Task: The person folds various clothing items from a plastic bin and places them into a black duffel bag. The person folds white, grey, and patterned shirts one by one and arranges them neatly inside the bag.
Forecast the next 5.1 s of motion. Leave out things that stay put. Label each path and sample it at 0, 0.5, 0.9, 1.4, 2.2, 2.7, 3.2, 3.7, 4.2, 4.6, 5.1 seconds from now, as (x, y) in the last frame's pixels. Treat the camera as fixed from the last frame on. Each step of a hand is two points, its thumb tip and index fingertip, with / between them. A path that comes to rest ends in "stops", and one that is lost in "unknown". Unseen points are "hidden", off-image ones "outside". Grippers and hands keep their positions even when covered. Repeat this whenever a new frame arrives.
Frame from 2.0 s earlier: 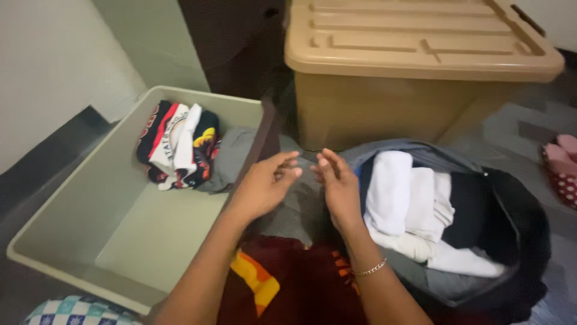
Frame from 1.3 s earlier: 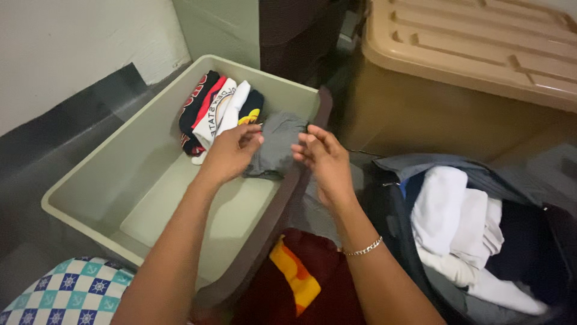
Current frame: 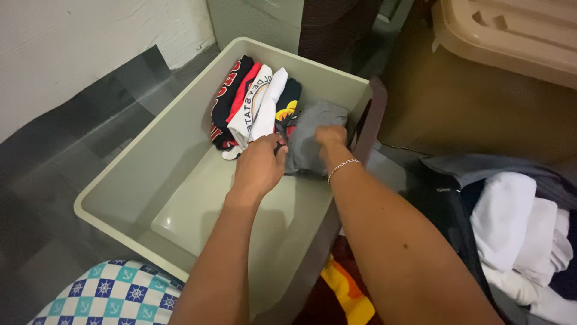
grey shirt with red logo patch: (314, 135) (310, 133) (305, 125) (308, 109) (255, 145) (249, 128) (252, 121) (243, 124) (229, 122) (237, 130) (233, 125)
left hand: (284, 148)/(279, 138) (282, 148)/(278, 141) (270, 142)/(269, 136) (269, 143)/(281, 146) (225, 117)/(254, 102) (230, 122)/(254, 111) (216, 112)/(258, 94) (219, 111)/(241, 102) (202, 110)/(238, 96) (235, 112)/(245, 102) (239, 112)/(241, 111)
right hand: (315, 129)/(325, 131) (309, 128)/(315, 131) (308, 118)/(309, 109) (323, 92)/(312, 83) (259, 202)/(236, 175) (249, 153)/(245, 125) (261, 109)/(259, 101) (270, 160)/(250, 115) (259, 158)/(252, 117) (262, 162)/(264, 123) (266, 169)/(271, 115)

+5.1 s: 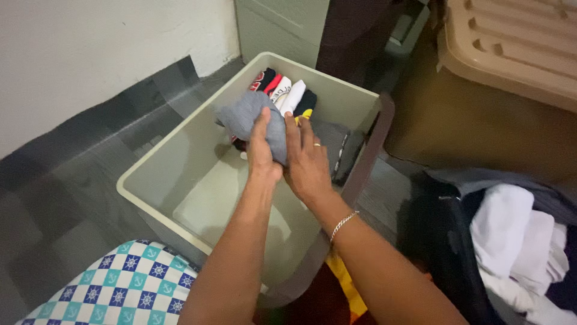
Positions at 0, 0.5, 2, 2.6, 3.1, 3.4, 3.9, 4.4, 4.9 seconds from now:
grey shirt with red logo patch: (258, 126) (265, 126) (489, 212) (542, 245) outside outside (559, 228) (508, 223) (518, 224)
left hand: (265, 116)/(264, 116) (260, 109)/(279, 107) (486, 153)/(500, 157) (575, 242)/(528, 221) (568, 223)/(538, 213) (486, 232)/(492, 211) (464, 219)/(478, 194) (466, 223)/(478, 197) (474, 220)/(491, 195)
right hand: (283, 168)/(293, 119) (280, 175)/(297, 136) (495, 248)/(470, 221) (556, 284)/(539, 248) outside outside (542, 240)/(573, 232) (497, 239)/(513, 236) (509, 219)/(528, 193)

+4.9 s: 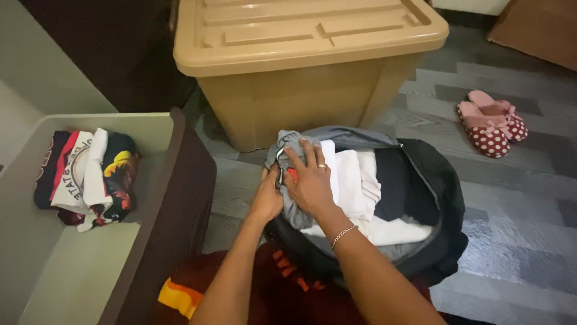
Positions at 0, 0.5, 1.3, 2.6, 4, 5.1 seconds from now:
left hand: (276, 187)/(279, 159) (276, 172)/(275, 165) (279, 151)/(277, 146) (301, 202)/(293, 193) (304, 205)/(281, 177) (275, 196)/(274, 191)
right hand: (285, 176)/(287, 148) (285, 177)/(285, 156) (288, 179)/(288, 159) (297, 235)/(304, 214) (285, 250)/(293, 231) (289, 203)/(279, 187)

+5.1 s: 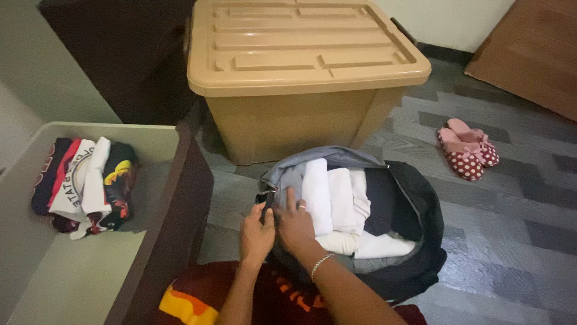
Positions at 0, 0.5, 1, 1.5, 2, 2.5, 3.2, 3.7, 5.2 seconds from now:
left hand: (270, 213)/(268, 207) (268, 209)/(266, 203) (272, 213)/(267, 205) (288, 211)/(273, 192) (400, 236)/(398, 205) (423, 241)/(420, 207) (415, 227)/(413, 205) (401, 246)/(404, 218) (152, 185)/(154, 174)
right hand: (282, 220)/(273, 203) (280, 213)/(281, 195) (274, 212)/(277, 190) (294, 209)/(292, 193) (421, 226)/(433, 210) (434, 219)/(456, 210) (448, 217)/(445, 219) (435, 221)/(451, 208) (203, 186)/(201, 176)

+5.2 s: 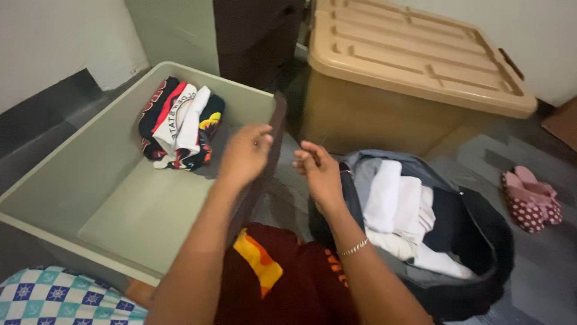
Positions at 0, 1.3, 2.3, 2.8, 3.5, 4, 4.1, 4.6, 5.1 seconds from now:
dark grey shirt with white lettering: (221, 149) (229, 147) (211, 147) (230, 164) (225, 195) (223, 199) (222, 200) (218, 208) (220, 206)
left hand: (268, 139)/(268, 130) (235, 169)/(234, 168) (203, 125)/(200, 119) (197, 184)/(197, 178) (229, 223)/(221, 209) (226, 217)/(214, 219) (224, 215)/(213, 219) (214, 231)/(208, 217) (227, 236)/(209, 208)
right hand: (305, 154)/(302, 144) (253, 130)/(249, 118) (248, 141)/(235, 107) (259, 182)/(250, 160) (253, 214)/(246, 199) (250, 216)/(245, 196) (250, 218)/(244, 198) (240, 217)/(238, 208) (235, 210)/(239, 210)

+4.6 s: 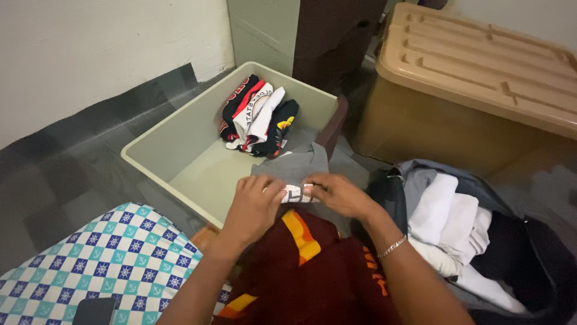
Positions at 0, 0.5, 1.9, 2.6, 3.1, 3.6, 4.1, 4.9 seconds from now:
dark grey shirt with white lettering: (294, 174) (293, 175) (288, 179) (286, 177) (286, 175) (286, 175) (294, 173) (315, 128)
left hand: (285, 195)/(281, 183) (291, 206)/(281, 178) (284, 199)/(280, 179) (285, 206)/(287, 169) (289, 199)/(289, 162) (292, 195)/(292, 160) (294, 183)/(287, 163) (328, 131)/(306, 119)
right hand: (305, 190)/(303, 184) (302, 185)/(302, 187) (303, 205)/(301, 176) (291, 205)/(298, 175) (306, 191)/(299, 163) (303, 193)/(306, 170) (311, 189)/(328, 147) (292, 181)/(330, 137)

